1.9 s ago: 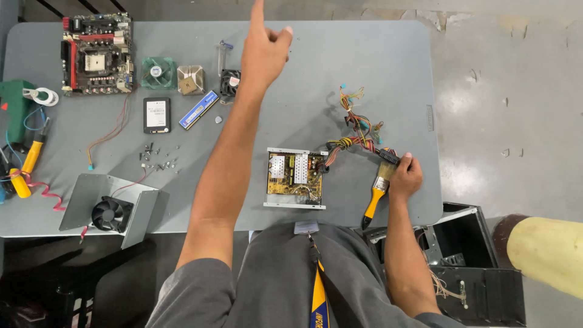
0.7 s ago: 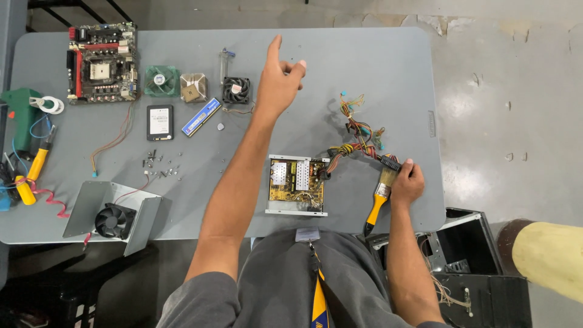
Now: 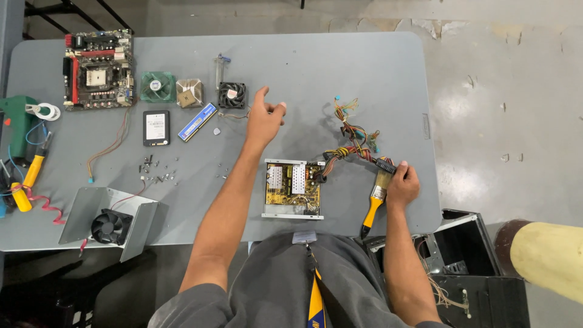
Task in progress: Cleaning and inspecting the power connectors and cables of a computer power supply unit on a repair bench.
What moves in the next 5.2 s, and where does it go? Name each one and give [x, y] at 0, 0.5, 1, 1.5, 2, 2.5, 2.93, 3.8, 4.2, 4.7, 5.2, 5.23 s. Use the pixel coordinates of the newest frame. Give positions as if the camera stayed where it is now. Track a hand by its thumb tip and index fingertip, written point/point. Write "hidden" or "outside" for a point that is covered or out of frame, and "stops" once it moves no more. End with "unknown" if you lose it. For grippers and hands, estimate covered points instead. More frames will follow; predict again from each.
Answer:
left hand: [281, 105]/[266, 89] [291, 114]/[277, 99] [283, 132]/[267, 116] [284, 112]/[286, 116] [287, 113]/[285, 110] [291, 114]/[288, 110] [293, 117]/[290, 113] [293, 123]/[290, 119] [292, 124]/[289, 119] [279, 130]/[276, 127] [265, 146]/[263, 144] [265, 146]/[263, 143]
right hand: [404, 163]/[399, 174] [404, 163]/[398, 174] [404, 163]/[398, 175] [412, 151]/[400, 159] [328, 132]/[322, 136] [328, 137]/[322, 140] [328, 137]/[321, 140] [330, 141]/[324, 143] [329, 141]/[324, 143] [339, 148]/[333, 150] [346, 164]/[340, 165] [345, 164]/[339, 165]

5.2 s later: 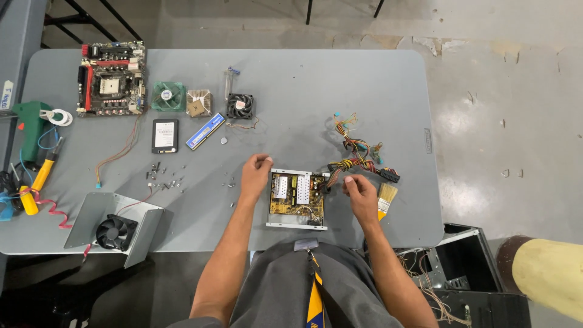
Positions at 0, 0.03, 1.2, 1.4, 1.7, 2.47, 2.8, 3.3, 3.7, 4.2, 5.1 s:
left hand: [270, 159]/[269, 157] [270, 159]/[269, 156] [270, 158]/[269, 155] [270, 158]/[270, 155] [271, 159]/[270, 157] [263, 170]/[267, 173] [289, 186]/[271, 177] [275, 170]/[265, 159] [329, 161]/[330, 162] [316, 151]/[313, 151] [309, 157]/[305, 156]
right hand: [349, 179]/[344, 180] [348, 178]/[343, 179] [342, 183]/[339, 184] [342, 183]/[339, 184] [345, 179]/[341, 180] [346, 179]/[343, 182] [358, 157]/[345, 164] [351, 165]/[342, 158] [350, 164]/[345, 157] [351, 162]/[347, 163] [351, 160]/[346, 165]

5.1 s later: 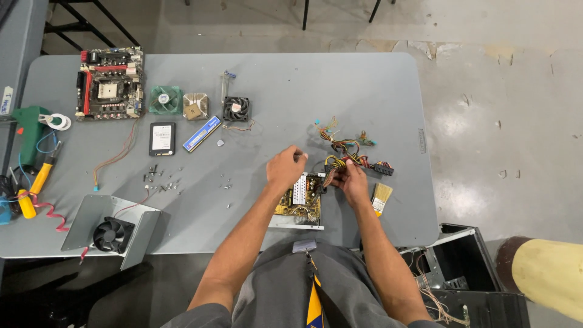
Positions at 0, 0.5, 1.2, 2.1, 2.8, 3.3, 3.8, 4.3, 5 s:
multicolored power cable bundle: [347, 155] [347, 154] [349, 154] [349, 154] [345, 160] [345, 165] [348, 167] [339, 168] [341, 164]
left hand: [306, 157]/[302, 156] [307, 158]/[303, 157] [307, 157]/[303, 157] [320, 153]/[318, 149] [314, 144]/[322, 142] [342, 161]/[341, 152] [349, 178]/[348, 176] [337, 169]/[339, 167] [337, 160]/[336, 159]
right hand: [348, 160]/[343, 165] [348, 159]/[343, 165] [348, 160]/[343, 165] [358, 165]/[356, 147] [346, 186]/[349, 182] [347, 162]/[348, 160] [351, 163]/[352, 164] [344, 171]/[346, 164] [346, 167]/[346, 161]

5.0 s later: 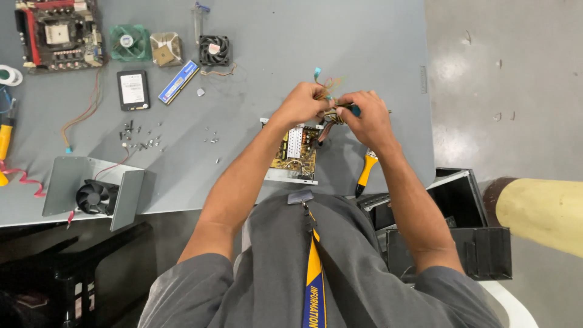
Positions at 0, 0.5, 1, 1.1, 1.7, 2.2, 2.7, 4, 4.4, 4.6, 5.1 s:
multicolored power cable bundle: [334, 108] [334, 109] [337, 102] [336, 102] [338, 104] [350, 104] [350, 104] [352, 105] [349, 105] [350, 101] [346, 100]
long white twist tie: hidden hidden hidden hidden hidden [244, 109] [303, 45] [261, 71] [280, 71] stops
left hand: [330, 104]/[329, 103] [335, 106]/[330, 104] [285, 85]/[283, 87] [281, 83]/[280, 85] [258, 69]/[262, 73] [270, 2]/outside [277, 99]/[283, 96] [249, 79]/[243, 73] [323, 104]/[319, 100] [337, 99]/[320, 93] [320, 88]/[317, 89]
right hand: [340, 110]/[340, 103] [337, 107]/[338, 102] [337, 94]/[339, 90] [339, 92]/[339, 90] [350, 86]/[348, 82] [346, 6]/outside [294, 44]/[279, 44] [379, 124]/[372, 124] [364, 115]/[356, 118] [366, 110]/[360, 104] [362, 106]/[361, 103]

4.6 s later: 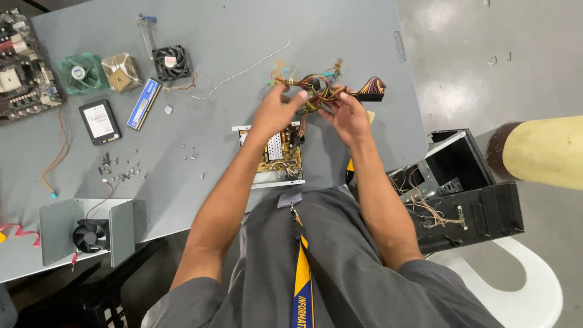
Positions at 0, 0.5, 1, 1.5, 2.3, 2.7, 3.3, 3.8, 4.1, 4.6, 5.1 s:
multicolored power cable bundle: [321, 90] [315, 92] [342, 102] [328, 101] [312, 97] [314, 104] [316, 97] [332, 106] [328, 107] [326, 109] [319, 104]
open power supply unit: [271, 156] [271, 156] [271, 156] [271, 156] [260, 157] stops
left hand: [307, 91]/[290, 86] [284, 85]/[282, 87] [329, 136]/[328, 114] [315, 108]/[312, 96] [296, 88]/[293, 89] [319, 135]/[312, 108] [338, 120]/[326, 118] [324, 100]/[326, 109] [323, 97]/[322, 113] [317, 117]/[315, 83] [322, 121]/[327, 122]
right hand: [341, 94]/[334, 90] [336, 92]/[335, 88] [340, 118]/[333, 90] [333, 117]/[333, 108] [340, 131]/[335, 107] [337, 127]/[337, 103] [345, 111]/[346, 95] [347, 98]/[341, 95] [345, 107]/[340, 98] [341, 108]/[345, 93] [339, 111]/[337, 99]

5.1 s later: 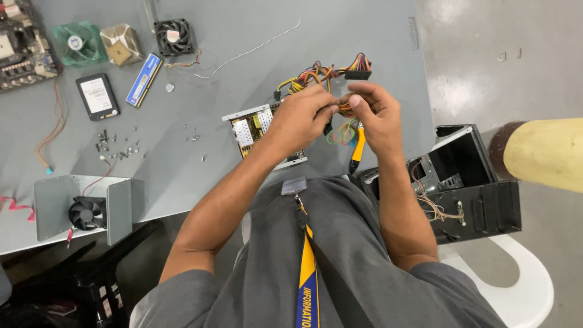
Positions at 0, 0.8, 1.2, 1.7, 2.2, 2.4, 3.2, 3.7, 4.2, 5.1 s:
multicolored power cable bundle: [332, 88] [315, 78] [320, 80] [322, 82] [323, 87] [324, 90] [339, 71] [316, 77] [330, 73] [337, 68]
thin metal piece with blue connector: [150, 13] [150, 13] [150, 13] [150, 13] outside outside [360, 101] [362, 118] [358, 107] [368, 94]
left hand: [332, 107]/[338, 108] [331, 101]/[324, 107] [339, 103]/[332, 100] [291, 61]/[288, 55] [162, 13]/[148, 17] [139, 3]/[148, 7] [355, 86]/[359, 97] [328, 99]/[330, 92] [346, 90]/[342, 86] [350, 79]/[351, 82]
right hand: [351, 98]/[349, 85] [340, 104]/[332, 97] [350, 101]/[343, 97] [360, 97]/[355, 94] [353, 106]/[351, 105] [359, 107]/[358, 104] [367, 111]/[366, 107] [358, 132]/[359, 133] [352, 115]/[357, 105] [366, 101]/[371, 87]

